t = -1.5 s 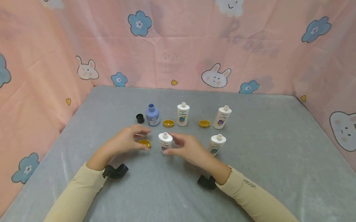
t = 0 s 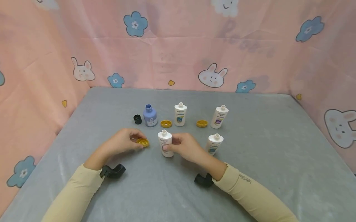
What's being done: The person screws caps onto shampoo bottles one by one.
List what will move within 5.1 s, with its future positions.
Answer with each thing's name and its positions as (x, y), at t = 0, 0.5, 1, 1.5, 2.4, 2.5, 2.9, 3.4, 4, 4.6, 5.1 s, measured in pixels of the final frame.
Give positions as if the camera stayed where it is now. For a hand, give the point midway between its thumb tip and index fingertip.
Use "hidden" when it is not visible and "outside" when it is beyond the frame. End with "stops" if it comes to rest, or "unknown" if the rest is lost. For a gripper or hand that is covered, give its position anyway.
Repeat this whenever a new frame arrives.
white shampoo bottle with purple label: (166, 144) (170, 138) (172, 138) (172, 140) stops
gold oval bottle cap: (142, 142) (145, 129) (151, 124) (152, 127) (152, 124) (152, 124) (153, 123) (157, 125) (159, 129) stops
left hand: (151, 143) (154, 130) (159, 126) (159, 128) (158, 125) (159, 125) (158, 124) (161, 126) (164, 129) (163, 131) (162, 127)
right hand: (169, 143) (172, 135) (175, 134) (174, 137) stops

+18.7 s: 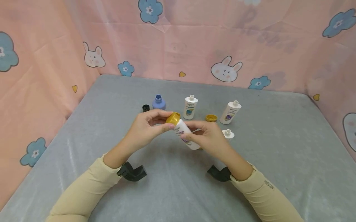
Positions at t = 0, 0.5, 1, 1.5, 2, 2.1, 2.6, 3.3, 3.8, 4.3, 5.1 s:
white shampoo bottle with purple label: (186, 135) (187, 136) (186, 137) (187, 135) (187, 136) (187, 136) (187, 138) (185, 135) (184, 133) (183, 133) (166, 128)
gold oval bottle cap: (173, 120) (174, 120) (174, 121) (174, 120) (174, 121) (174, 121) (174, 122) (174, 119) (174, 117) (174, 118) (163, 115)
left hand: (179, 122) (178, 122) (178, 122) (178, 120) (178, 121) (178, 122) (179, 123) (178, 119) (178, 119) (178, 120) (168, 116)
right hand: (186, 132) (186, 132) (186, 132) (186, 131) (186, 132) (186, 132) (187, 133) (186, 131) (185, 128) (184, 128) (170, 124)

